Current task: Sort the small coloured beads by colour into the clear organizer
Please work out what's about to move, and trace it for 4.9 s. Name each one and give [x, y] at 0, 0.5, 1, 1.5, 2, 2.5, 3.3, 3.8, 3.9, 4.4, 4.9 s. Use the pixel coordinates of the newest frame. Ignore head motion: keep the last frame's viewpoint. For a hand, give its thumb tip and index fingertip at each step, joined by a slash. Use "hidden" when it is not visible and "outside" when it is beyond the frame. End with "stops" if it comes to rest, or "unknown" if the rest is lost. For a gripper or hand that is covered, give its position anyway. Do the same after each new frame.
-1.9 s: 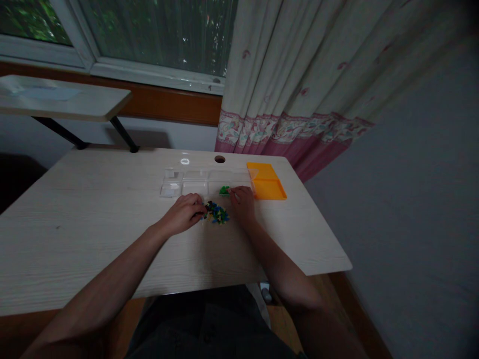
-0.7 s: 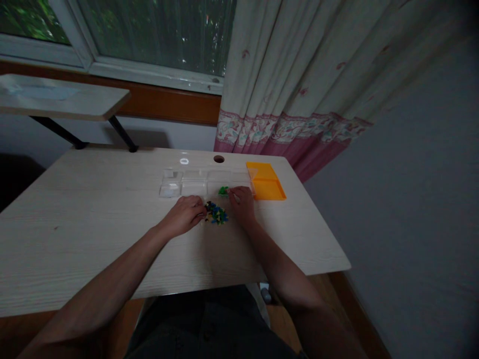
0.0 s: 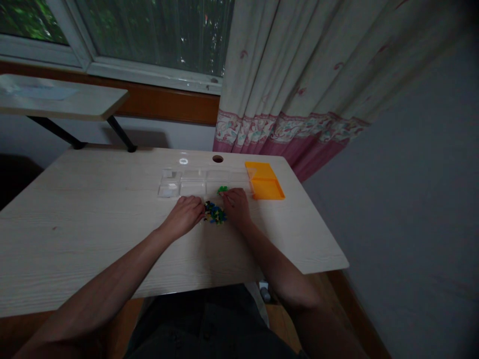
small green bead: hidden [204, 205] [205, 204] [216, 197] hidden hidden hidden hidden hidden hidden hidden
small green bead: hidden hidden hidden hidden hidden hidden hidden hidden [205, 203] [206, 203] [225, 192]
left hand: [205, 215]/[201, 214] [204, 208]/[201, 210] [203, 202]/[202, 209] [201, 201]/[201, 207] [201, 202]/[200, 208] [203, 213]/[203, 209] [205, 212]/[204, 210] [205, 209]/[203, 209] [205, 206]/[203, 207] [204, 202]/[205, 207] [202, 202]/[206, 203]
right hand: [222, 194]/[219, 195] [216, 201]/[213, 199] [207, 207]/[203, 206] [217, 199]/[215, 199] [230, 189]/[229, 188] [231, 190]/[228, 190] [229, 190]/[226, 191] [226, 191]/[223, 192] [222, 195]/[219, 195] [208, 206]/[205, 205] [225, 192]/[223, 192]

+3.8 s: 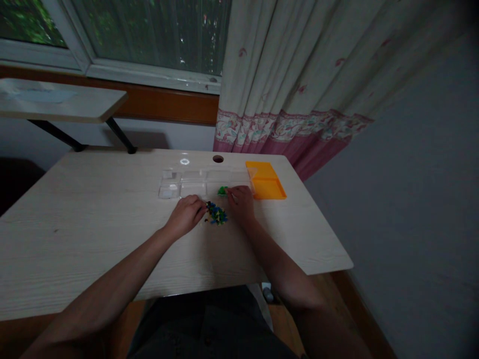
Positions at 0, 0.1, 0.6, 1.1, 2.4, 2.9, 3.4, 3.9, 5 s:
small green bead: hidden [206, 204] [206, 204] [225, 192] hidden hidden hidden hidden hidden
left hand: [206, 210]/[204, 210] [205, 207]/[204, 208] [204, 203]/[205, 207] [202, 203]/[206, 204] [211, 220]/[213, 215] [208, 223]/[209, 213] [206, 220]/[205, 211] [200, 212]/[203, 209] [196, 209]/[202, 212]
right hand: [227, 192]/[224, 192] [222, 196]/[219, 195] [208, 207]/[206, 206] [225, 192]/[223, 192] [232, 189]/[228, 186] [231, 189]/[227, 187] [230, 189]/[227, 189] [230, 189]/[226, 190] [226, 190]/[223, 192]

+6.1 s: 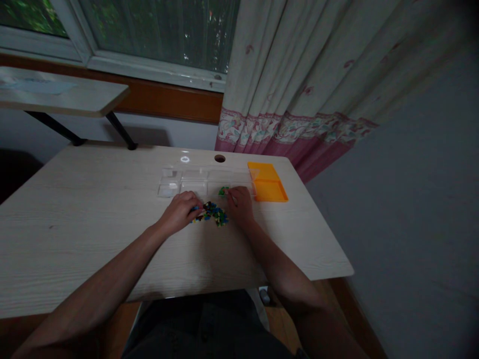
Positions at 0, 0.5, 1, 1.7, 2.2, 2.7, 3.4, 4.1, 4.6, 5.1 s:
small green bead: [203, 207] [205, 204] [224, 193] hidden hidden hidden hidden hidden hidden hidden
right hand: [226, 193]/[221, 193] [207, 209]/[205, 207] [223, 195]/[221, 196] [233, 189]/[230, 188] [232, 189]/[229, 188] [232, 189]/[229, 189] [231, 189]/[228, 189] [231, 190]/[228, 190] [229, 191]/[225, 190] [210, 209]/[208, 205]

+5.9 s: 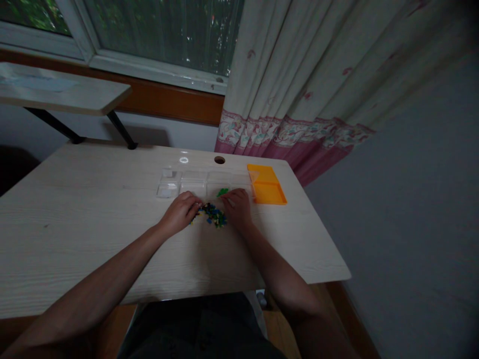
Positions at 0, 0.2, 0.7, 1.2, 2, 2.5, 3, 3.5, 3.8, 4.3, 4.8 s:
left hand: [201, 204]/[203, 205] [201, 204]/[203, 205] [202, 212]/[204, 211] [205, 215]/[205, 213] [204, 205]/[203, 208] [204, 204]/[203, 208] [204, 204]/[205, 208] [204, 210]/[207, 208] [205, 215]/[209, 214] [208, 217]/[208, 215] [205, 206]/[204, 208]
right hand: [221, 197]/[220, 199] [230, 192]/[228, 193] [229, 192]/[227, 193] [228, 193]/[225, 194] [207, 210]/[206, 205] [207, 209]/[205, 208] [208, 208]/[205, 206] [227, 193]/[225, 193] [227, 193]/[225, 193] [226, 193]/[224, 193] [211, 207]/[211, 202]

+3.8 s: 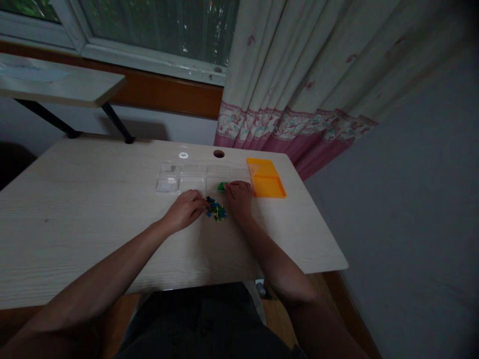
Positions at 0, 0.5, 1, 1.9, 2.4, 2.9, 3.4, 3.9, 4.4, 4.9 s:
left hand: [205, 209]/[209, 207] [207, 211]/[208, 209] [204, 200]/[203, 202] [203, 198]/[204, 204] [204, 201]/[208, 200] [208, 209]/[209, 203] [206, 206]/[210, 202] [207, 208]/[209, 204] [207, 205]/[207, 204] [207, 199]/[205, 201]
right hand: [226, 187]/[225, 187] [226, 187]/[224, 187] [211, 200]/[211, 196] [212, 197]/[211, 197] [230, 185]/[229, 187] [228, 186]/[227, 187] [227, 186]/[225, 187] [226, 186]/[225, 187] [222, 190]/[220, 189] [208, 202]/[206, 198]

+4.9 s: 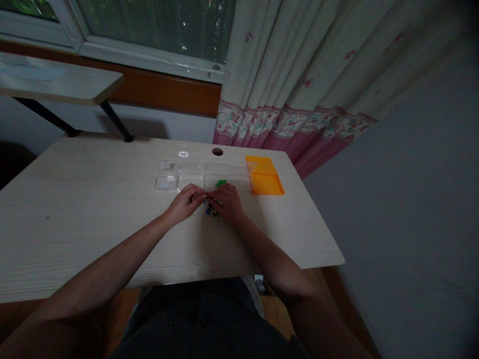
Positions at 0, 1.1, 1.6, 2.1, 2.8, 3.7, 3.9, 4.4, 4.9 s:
small green bead: [206, 194] [212, 185] stops
small green bead: hidden hidden hidden hidden [204, 200] [204, 196] [204, 197] [227, 185] hidden
left hand: [205, 196]/[204, 198] [205, 198]/[208, 198] [206, 204]/[212, 200] [207, 205]/[207, 203] [204, 205]/[203, 203] [203, 195]/[200, 201] [203, 196]/[202, 201] [203, 196]/[204, 199] [209, 207]/[210, 204]
right hand: [207, 199]/[205, 195] [227, 182]/[225, 184] [226, 183]/[224, 185] [225, 183]/[223, 185] [224, 184]/[222, 186] [206, 201]/[203, 198] [206, 200]/[204, 199] [227, 184]/[226, 185] [228, 183]/[226, 184]

